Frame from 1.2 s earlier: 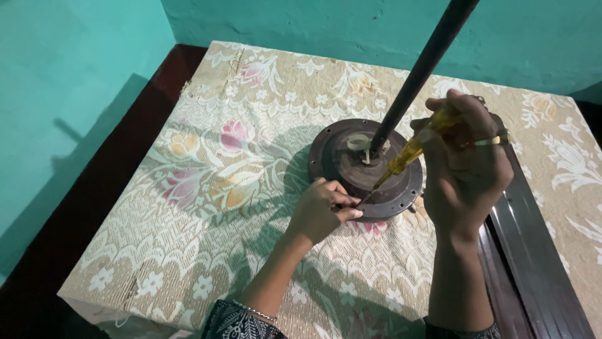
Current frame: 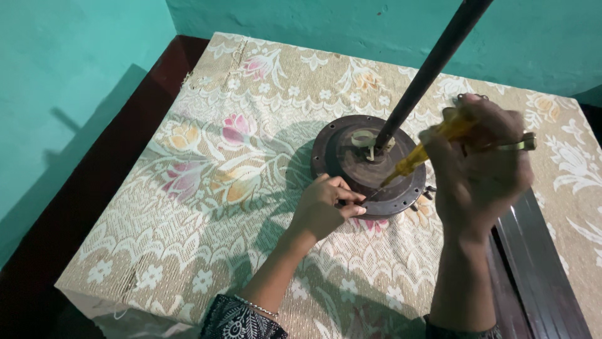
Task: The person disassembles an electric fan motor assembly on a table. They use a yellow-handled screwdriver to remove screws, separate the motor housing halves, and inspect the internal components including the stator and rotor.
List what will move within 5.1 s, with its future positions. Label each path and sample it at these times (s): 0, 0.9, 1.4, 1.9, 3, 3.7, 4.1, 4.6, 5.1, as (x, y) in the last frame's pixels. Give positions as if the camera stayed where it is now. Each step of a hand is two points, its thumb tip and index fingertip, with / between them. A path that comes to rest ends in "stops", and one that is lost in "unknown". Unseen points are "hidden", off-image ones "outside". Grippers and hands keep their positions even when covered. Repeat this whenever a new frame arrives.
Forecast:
yellow-handled screwdriver: (416, 157) (431, 154) (432, 159) (444, 150) (454, 182) (485, 187) (480, 204) (461, 214) (461, 214)
left hand: (364, 213)/(361, 200) (364, 213)/(362, 201) (367, 213)/(362, 198) (369, 214)/(362, 199) (363, 207)/(360, 205) (367, 213)/(360, 199) (315, 154)/(298, 139) (344, 219)/(303, 142) (350, 218)/(303, 146)
right hand: (427, 132)/(465, 101) (443, 141)/(468, 102) (435, 135)/(468, 109) (422, 145)/(466, 95) (437, 171)/(450, 138) (498, 156)/(519, 138) (427, 155)/(429, 156) (421, 177)/(421, 170) (377, 160)/(399, 115)

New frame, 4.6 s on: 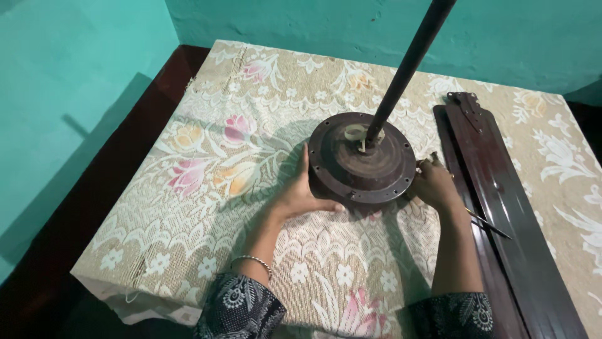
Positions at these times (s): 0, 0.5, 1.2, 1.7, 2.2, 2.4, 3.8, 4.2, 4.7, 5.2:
left hand: (340, 211)/(300, 142) (346, 212)/(301, 145) (354, 211)/(303, 144) (353, 212)/(304, 145) (351, 211)/(302, 145) (346, 206)/(303, 140) (342, 202)/(307, 140) (342, 201)/(305, 139) (336, 199)/(304, 139) (342, 203)/(311, 142)
right hand: (413, 174)/(414, 167) (367, 154)/(388, 113) (365, 139)/(372, 134) (367, 138)/(371, 134) (366, 137)/(373, 134) (368, 137)/(375, 132) (383, 106)/(378, 117) (383, 103)/(379, 110) stops

